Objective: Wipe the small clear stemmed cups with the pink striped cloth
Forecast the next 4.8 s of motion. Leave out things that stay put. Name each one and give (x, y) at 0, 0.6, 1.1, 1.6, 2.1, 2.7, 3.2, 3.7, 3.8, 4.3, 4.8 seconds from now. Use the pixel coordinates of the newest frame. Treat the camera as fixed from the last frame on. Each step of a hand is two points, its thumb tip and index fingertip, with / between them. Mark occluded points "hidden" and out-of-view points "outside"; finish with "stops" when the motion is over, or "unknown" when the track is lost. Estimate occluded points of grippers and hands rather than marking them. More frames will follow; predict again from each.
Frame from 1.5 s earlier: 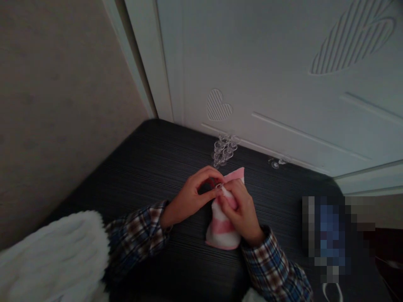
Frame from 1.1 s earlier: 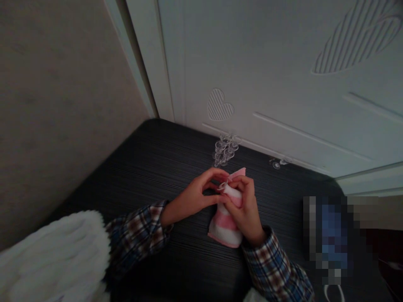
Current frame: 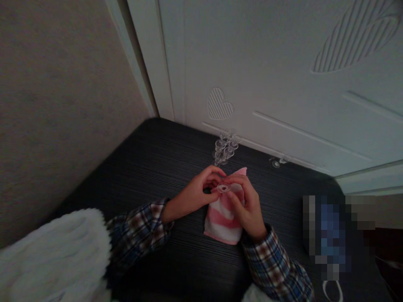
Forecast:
pink and white striped cloth: (225, 211) (223, 210) (214, 211) (213, 211) (221, 197) (218, 196) (226, 184) (229, 183) (229, 182) (227, 187) (223, 189)
small clear stemmed cup: (223, 189) (223, 187) (225, 185) (226, 188) hidden hidden hidden (241, 183) (239, 184) (228, 201) (226, 202)
left hand: (224, 195)/(226, 177) (223, 189)/(224, 187) (220, 187)/(222, 186) (223, 188)/(222, 187) (223, 198)/(228, 177) (221, 194)/(220, 179) (216, 193)/(227, 196) (213, 182)/(224, 182) (212, 181)/(224, 180) (214, 186)/(223, 169) (217, 188)/(219, 179)
right hand: (229, 192)/(226, 185) (228, 192)/(230, 190) (231, 190)/(231, 190) (227, 192)/(224, 188) (246, 183)/(246, 181) (242, 183)/(243, 179) (250, 179)/(253, 177) (248, 183)/(250, 179) (248, 183)/(248, 180) (241, 189)/(242, 188) (239, 193)/(241, 190)

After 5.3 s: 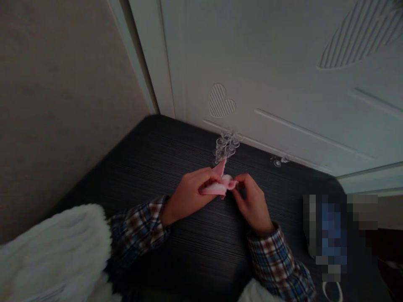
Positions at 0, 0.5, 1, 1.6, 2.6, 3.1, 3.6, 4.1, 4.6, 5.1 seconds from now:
pink and white striped cloth: (219, 181) (233, 174) (233, 177) (232, 183) (228, 191) (228, 196) (232, 189) (232, 188) (221, 187) (214, 194)
small clear stemmed cup: (232, 189) (236, 179) (241, 169) (230, 173) (227, 177) (217, 189) (226, 176) (237, 171) (264, 178) (233, 182)
left hand: (222, 191)/(223, 185) (225, 193)/(228, 186) (225, 191)/(236, 180) (221, 177)/(227, 180) (228, 199)/(229, 183) (220, 192)/(223, 191) (221, 187)/(226, 182) (222, 188)/(227, 179) (220, 182)/(219, 181) (218, 178)/(223, 179)
right hand: (234, 188)/(232, 185) (245, 185)/(250, 184) (248, 187)/(254, 190) (242, 190)/(251, 192) (239, 194)/(242, 198) (231, 197)/(241, 196) (233, 192)/(234, 179) (242, 186)/(236, 183) (268, 183)/(257, 189) (237, 187)/(236, 192)

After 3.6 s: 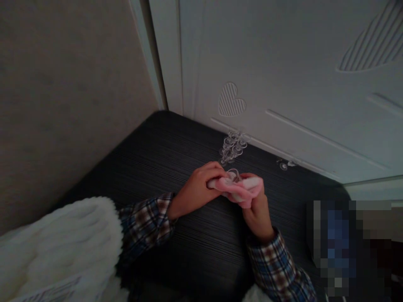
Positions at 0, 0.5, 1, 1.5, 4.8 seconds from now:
pink and white striped cloth: (239, 190) (239, 188) (228, 187) (221, 193) (235, 188)
small clear stemmed cup: (233, 176) (245, 172) (273, 181) (240, 183) hidden
left hand: (228, 187)/(233, 183) (229, 189)/(234, 180) (228, 182)/(226, 181) (226, 178)/(231, 179) (232, 194)/(236, 179)
right hand: (239, 193)/(241, 180) (250, 188)/(243, 184) (277, 187)/(265, 192) (244, 188)/(243, 193) unknown

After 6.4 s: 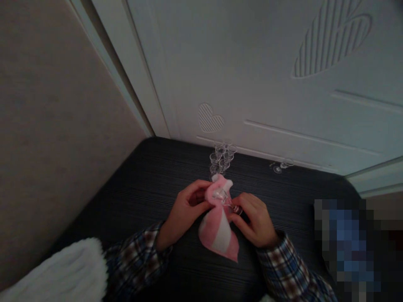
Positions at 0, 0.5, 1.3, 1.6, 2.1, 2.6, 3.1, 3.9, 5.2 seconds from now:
pink and white striped cloth: (219, 218) (213, 218) (222, 211) (219, 212) (217, 213) (217, 214) (217, 225) (217, 237) (221, 231)
small clear stemmed cup: (227, 200) (228, 199) (231, 200) (232, 196) (233, 194) (227, 199) (229, 201) (225, 204) (217, 218)
left hand: (217, 204)/(215, 190) (211, 197)/(212, 190) (218, 210)/(221, 186) (216, 210)/(221, 185) (213, 199)/(219, 184) (219, 205)/(220, 186) (224, 216)/(227, 193) (223, 214)/(219, 203) (216, 207)/(221, 190)
right hand: (229, 216)/(231, 210) (227, 216)/(230, 209) (236, 208)/(233, 205) (239, 204)/(236, 202) (239, 203)/(235, 202) (234, 206)/(234, 199) (238, 203)/(240, 190) (232, 211)/(232, 206) (242, 208)/(235, 207)

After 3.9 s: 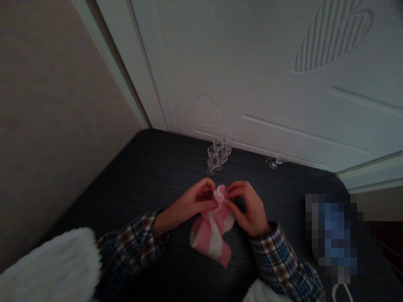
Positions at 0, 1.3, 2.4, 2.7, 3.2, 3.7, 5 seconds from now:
pink and white striped cloth: (213, 226) (216, 220) (220, 216) (230, 213) (261, 193) (236, 196) (222, 206)
small clear stemmed cup: (222, 195) (214, 208) (218, 179) (218, 184) (203, 179) (213, 191) (209, 194)
left hand: (219, 205)/(215, 195) (213, 198)/(217, 182) (213, 191)/(218, 183) (217, 199)/(222, 190) (214, 189)/(224, 192) (219, 201)/(216, 201) (218, 199)/(212, 196)
right hand: (228, 202)/(228, 198) (238, 199)/(231, 198) (221, 208)/(224, 185) (243, 191)/(243, 179) (288, 181)/(289, 174) (239, 190)/(243, 178) (227, 205)/(224, 192)

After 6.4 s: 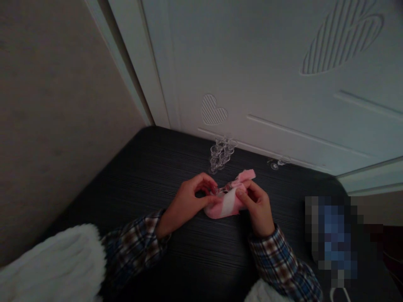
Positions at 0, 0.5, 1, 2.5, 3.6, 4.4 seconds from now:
left hand: (221, 201)/(217, 189) (217, 190)/(221, 190) (220, 202)/(216, 201) (221, 197)/(221, 185) (216, 188)/(220, 190) (218, 193)/(222, 186)

